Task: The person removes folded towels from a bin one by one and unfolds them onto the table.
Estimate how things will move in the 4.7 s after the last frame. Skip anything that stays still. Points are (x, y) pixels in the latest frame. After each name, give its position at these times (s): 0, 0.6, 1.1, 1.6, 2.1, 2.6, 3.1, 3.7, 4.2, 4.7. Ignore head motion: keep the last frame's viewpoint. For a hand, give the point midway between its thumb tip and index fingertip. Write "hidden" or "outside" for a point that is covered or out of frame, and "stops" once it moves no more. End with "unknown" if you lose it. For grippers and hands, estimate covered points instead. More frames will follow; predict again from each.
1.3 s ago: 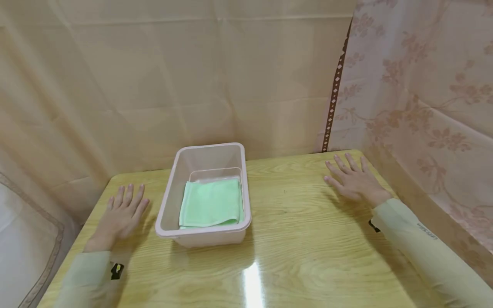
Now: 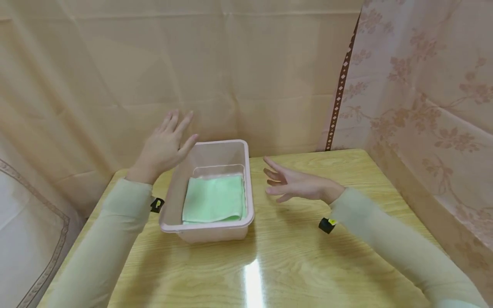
green towel: (214, 199) (214, 199) (214, 199) (214, 199) (218, 202) (219, 201) (219, 201) (222, 198) (218, 185) (218, 177)
left hand: (195, 125) (227, 147) (231, 166) (231, 174) (231, 176) (230, 173) (230, 170) (231, 168) (232, 161) (231, 152)
right hand: (266, 172) (249, 171) (247, 175) stops

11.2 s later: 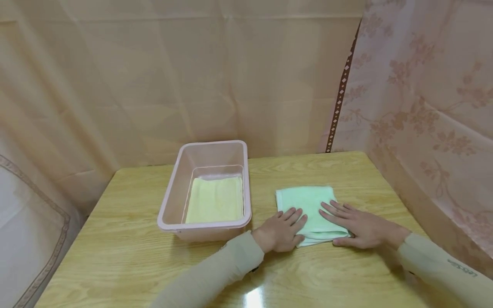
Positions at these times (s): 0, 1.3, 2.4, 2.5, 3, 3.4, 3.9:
green towel: (312, 214) (313, 213) (323, 212) (322, 211) (324, 214) (328, 218) (319, 203)
left hand: (307, 226) (312, 206) (317, 218) (316, 212) (308, 203) (308, 194) (298, 157)
right hand: (327, 226) (331, 210) (339, 199) (337, 193) (330, 192) (334, 180) (323, 153)

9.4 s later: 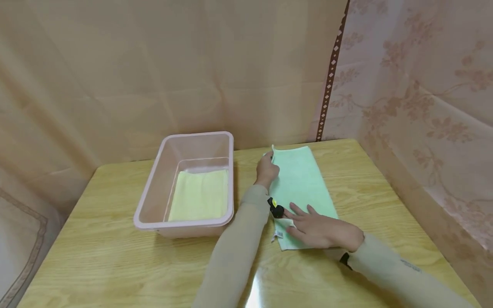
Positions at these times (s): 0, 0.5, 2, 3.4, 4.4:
green towel: (302, 193) (304, 196) (332, 196) (331, 194) (332, 188)
left hand: (274, 158) (290, 142) (353, 154) (340, 190) (328, 209)
right hand: (286, 221) (316, 209) (400, 212) (353, 198) (340, 181)

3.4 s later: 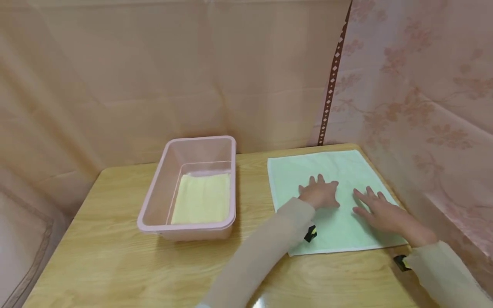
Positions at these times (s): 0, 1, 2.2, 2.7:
left hand: (341, 194) (330, 213) (325, 207) (326, 165)
right hand: (355, 202) (342, 185) (340, 181) (343, 158)

